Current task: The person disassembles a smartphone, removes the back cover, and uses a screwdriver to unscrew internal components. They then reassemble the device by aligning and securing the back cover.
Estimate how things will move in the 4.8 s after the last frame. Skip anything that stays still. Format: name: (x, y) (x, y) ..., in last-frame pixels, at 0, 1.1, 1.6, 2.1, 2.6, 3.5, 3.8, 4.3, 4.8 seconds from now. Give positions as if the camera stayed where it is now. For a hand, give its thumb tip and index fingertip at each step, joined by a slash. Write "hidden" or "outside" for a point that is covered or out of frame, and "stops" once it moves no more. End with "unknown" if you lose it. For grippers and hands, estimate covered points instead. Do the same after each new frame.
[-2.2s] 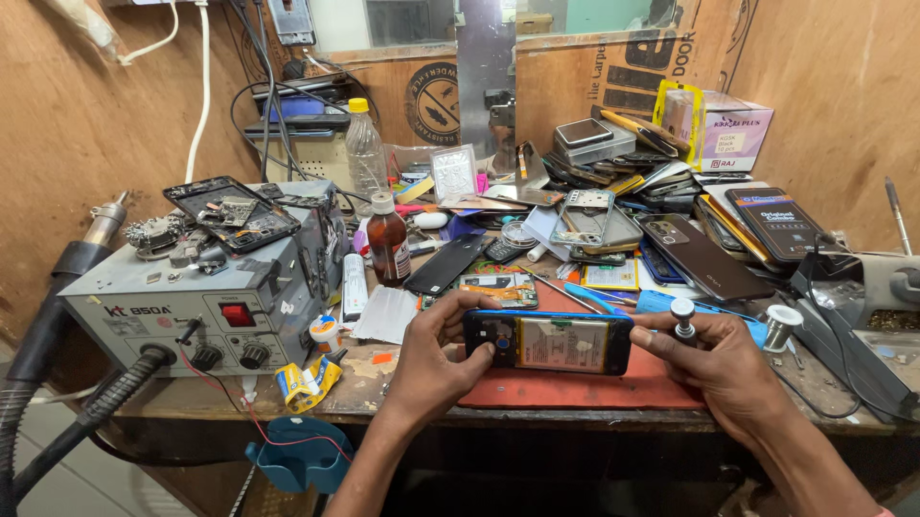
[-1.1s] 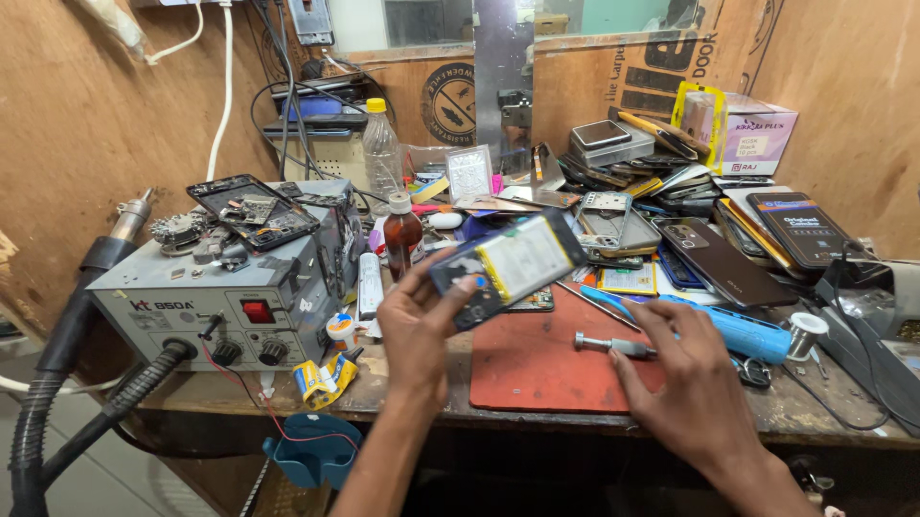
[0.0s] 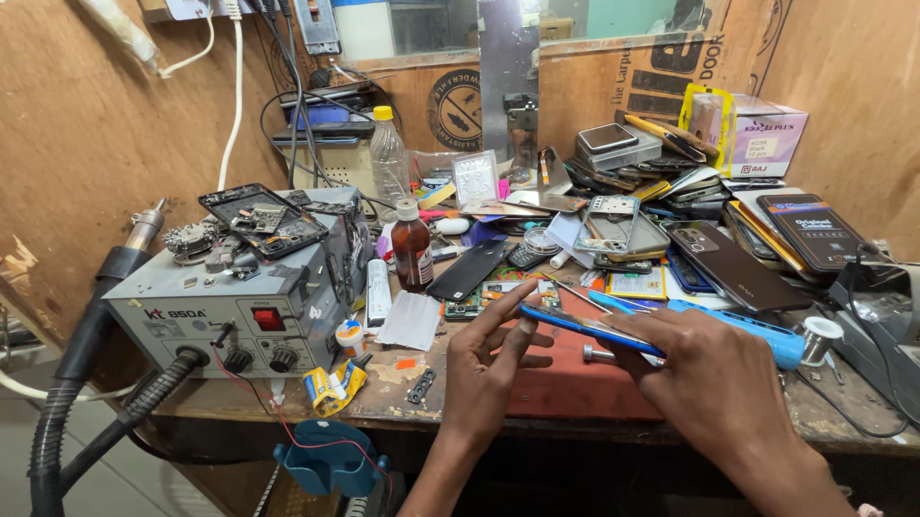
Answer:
blue smartphone without back cover: (592, 330) (589, 340) (560, 346) (723, 260) (781, 250) (753, 258) (742, 263) (728, 270) (739, 271)
blue electric glue remover tool: (745, 335) (745, 335) (745, 335) (745, 335) (745, 335) (745, 335) (745, 335) (745, 335) (685, 310)
opened phone with orange circuitry: (517, 293) (517, 293) (517, 293) (517, 293) (538, 296) (530, 282) (495, 292) stops
left hand: (534, 319)/(535, 282) (501, 305)/(540, 288) (539, 326)/(534, 293) (482, 300)/(488, 282) (526, 327)/(537, 274) (500, 288)/(507, 290) (610, 314)/(614, 294) (641, 321)/(642, 296) (606, 296)/(598, 278)
right hand: (608, 351)/(605, 315) (592, 376)/(595, 318) (556, 386)/(584, 323) (705, 302)/(689, 305) (765, 291)/(743, 283) (745, 295)/(724, 299) (734, 301)/(716, 303) (717, 310)/(706, 319) (731, 307)/(710, 311)

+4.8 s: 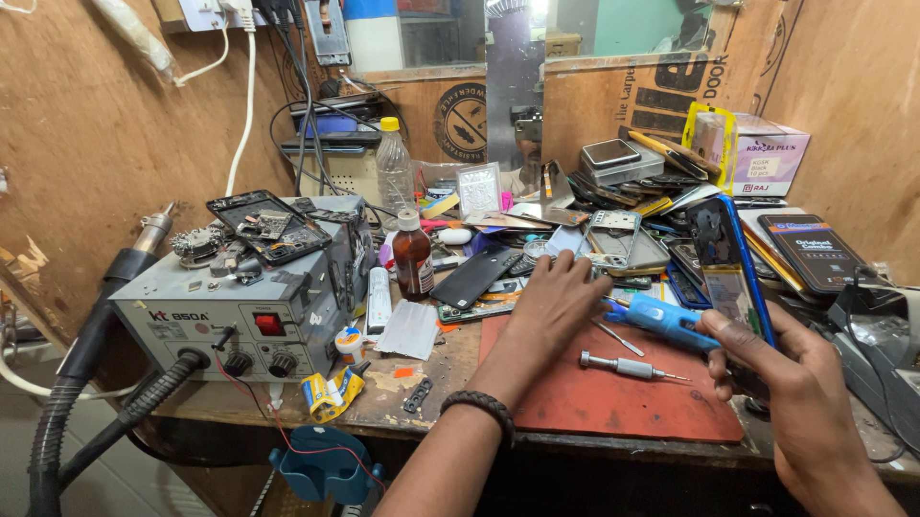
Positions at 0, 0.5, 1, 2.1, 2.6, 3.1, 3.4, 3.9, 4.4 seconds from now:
blue smartphone without back cover: (733, 287) (716, 297) (851, 297) (676, 364) (560, 387) (579, 401) (570, 396) (576, 391) (586, 386)
blue electric glue remover tool: (671, 323) (668, 329) (668, 329) (668, 329) (668, 329) (668, 329) (654, 327) (673, 272) (748, 269)
dark brown smartphone: (686, 260) (686, 260) (714, 259) hidden hidden hidden hidden hidden hidden
blue-handled flat pry tool: (615, 310) (582, 306) stops
left hand: (604, 308)/(597, 290) (650, 280)/(652, 268) (757, 302)/(751, 295) unknown
right hand: (724, 322)/(704, 326) (692, 331)/(685, 321) (781, 326)/(795, 273) (642, 374)/(642, 332) (549, 437)/(568, 359) (601, 388)/(608, 343) (658, 344)/(661, 304) (685, 271)/(683, 260) (791, 269)/(757, 269)

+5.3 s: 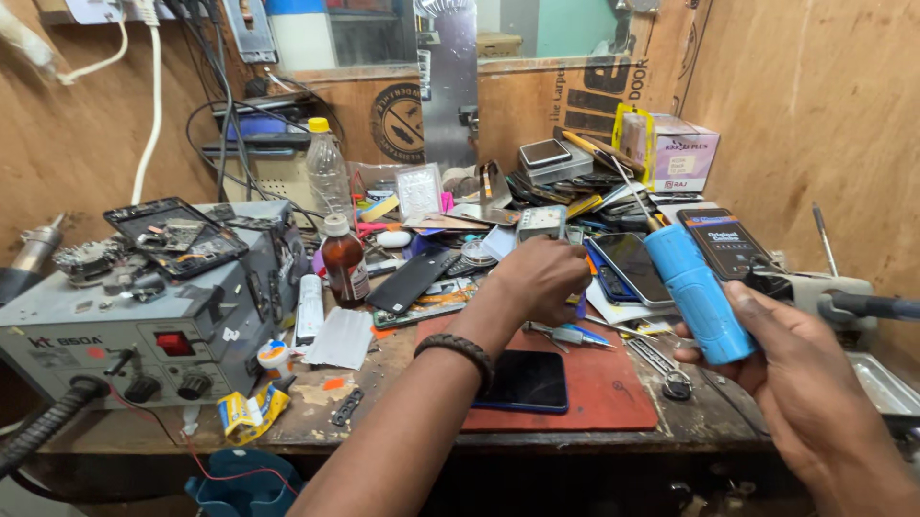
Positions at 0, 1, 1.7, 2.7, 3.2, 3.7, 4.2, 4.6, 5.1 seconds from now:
blue smartphone without back cover: (510, 378) (510, 378) (510, 378) (471, 382) (465, 315) (539, 285) (545, 282) stops
silver precision screwdriver: (568, 335) (572, 331) (527, 312) stops
blue electric glue remover tool: (697, 293) (732, 271) (691, 291) (554, 310) stops
opened phone with orange circuitry: (427, 307) (427, 307) (427, 307) (427, 307) (427, 307) (428, 303) (426, 269) (435, 269) (430, 247)
black phone back panel: (411, 280) (411, 280) (411, 280) (411, 280) (411, 280) (411, 280) (424, 257) (422, 252) (417, 244)
blue-handled flat pry tool: (578, 330) (577, 323) (497, 293) stops
left hand: (568, 307)/(560, 296) (569, 352)/(581, 326) (471, 286)/(483, 276) (376, 275)/(395, 264) (376, 274)/(388, 264) (409, 321)/(415, 292) (394, 262)/(406, 254) (406, 271)/(405, 270) (396, 255)/(404, 249)
right hand: (742, 289)/(699, 302) (772, 275)/(740, 271) (692, 303)/(705, 267) (491, 372)/(498, 324) (494, 328)/(490, 316) (570, 277)/(568, 271) (575, 268)/(569, 279) stops

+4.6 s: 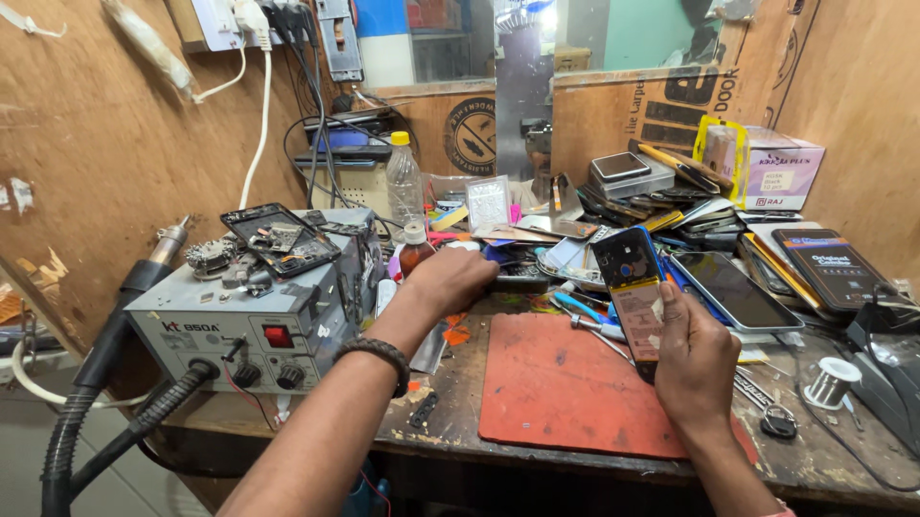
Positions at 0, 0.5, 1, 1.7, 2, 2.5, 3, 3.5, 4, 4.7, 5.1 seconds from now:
blue smartphone without back cover: (638, 299) (639, 298) (641, 298) (631, 297) (629, 296) (628, 297) (586, 315) (565, 322) (577, 334) (571, 353) (654, 317)
opened phone with orange circuitry: (517, 280) (518, 257) (515, 306) (478, 317) stops
black phone back panel: (510, 262) (516, 254) (471, 289) stops
grey-white rectangular sheet: (428, 348) (428, 348) (428, 348) (422, 351) (425, 343) (431, 305) (430, 326) (428, 345) stops
left hand: (481, 280)/(480, 279) (472, 264)/(481, 259) (475, 314)/(482, 305) (426, 329)/(420, 303) (394, 363)/(416, 321) (420, 300)/(427, 295) (486, 302)/(492, 289) (519, 315)/(550, 322) (530, 325)/(554, 346) (503, 351)/(502, 337) (515, 384)/(521, 374)
right hand: (667, 286)/(660, 297) (670, 287)/(658, 299) (670, 289)/(659, 302) (630, 305)/(645, 290) (632, 307)/(647, 289) (631, 308)/(646, 300) (588, 332)/(586, 299) (584, 353)/(562, 300) (573, 374)/(557, 312) (580, 392)/(564, 330) (643, 320)/(651, 276)

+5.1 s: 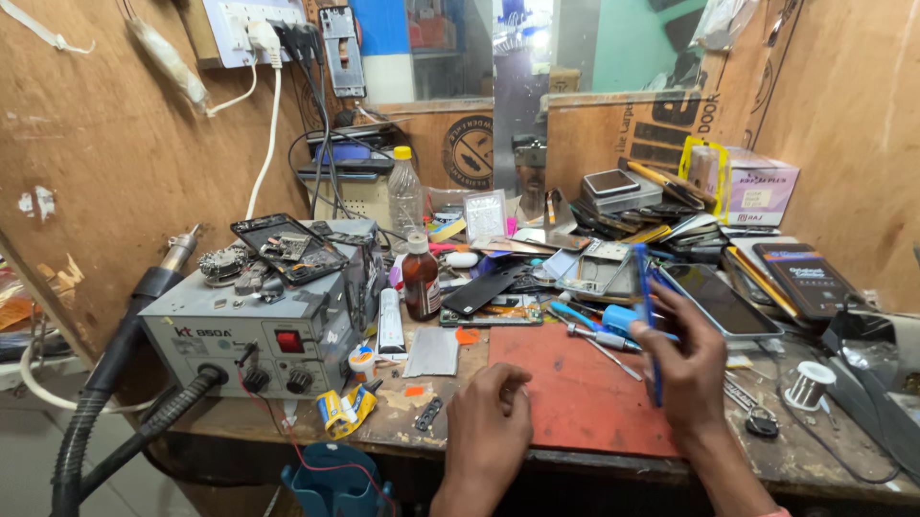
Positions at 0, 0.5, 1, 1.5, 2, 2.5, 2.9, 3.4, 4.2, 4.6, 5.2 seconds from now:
blue smartphone without back cover: (647, 323) (560, 367) (553, 376) (548, 372) (557, 380) (563, 375) (552, 357) stops
opened phone with orange circuitry: (494, 314) (494, 314) (528, 299) (493, 315) stops
left hand: (517, 387)/(522, 378) (482, 310)/(494, 286) (494, 315)/(494, 311) (737, 341)/(741, 342) (759, 364)/(757, 364) (523, 310)/(525, 297) (522, 357)/(516, 344) (519, 350)/(513, 339) (522, 353)/(518, 339) (521, 353)/(517, 341) (521, 355)/(516, 350)
right hand: (637, 326)/(643, 286) (568, 404)/(552, 342) (554, 384)/(559, 357) (565, 397)/(563, 358) (553, 419)/(564, 362) (553, 393)/(560, 362) (562, 369)/(570, 348) (564, 370)/(572, 346) (563, 373)/(570, 349) (559, 375)/(567, 351) (572, 379)/(557, 351)

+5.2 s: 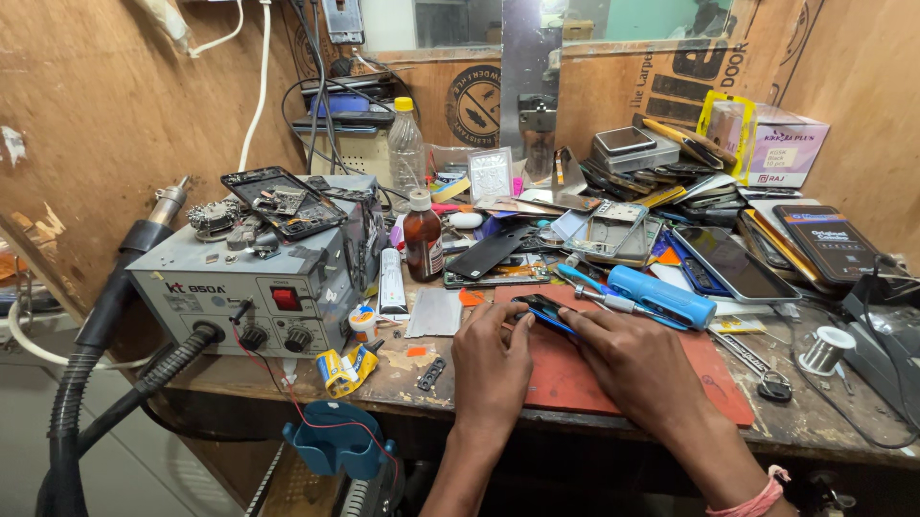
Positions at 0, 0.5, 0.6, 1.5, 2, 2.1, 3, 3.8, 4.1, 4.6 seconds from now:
blue smartphone without back cover: (558, 317) (562, 316) (562, 319) (562, 321) (580, 302) (580, 304) (590, 303) (595, 308) stops
small SIM tray: hidden hidden hidden hidden hidden hidden hidden (545, 316) (534, 318) (478, 329)
left hand: (529, 316)/(524, 311) (532, 312)/(525, 307) (530, 312)/(523, 307) (730, 278)/(708, 232) (527, 291)/(536, 290) (527, 295)/(534, 295) (551, 284)/(557, 311) (535, 306)/(545, 314) (521, 311)/(529, 323) (457, 328)/(465, 333)
right hand: (582, 341)/(567, 313) (583, 343)/(568, 316) (581, 343)/(568, 314) (585, 354)/(594, 301) (586, 351)/(588, 259) (584, 352)/(584, 255) (589, 347)/(597, 262) (591, 345)/(606, 274) stops

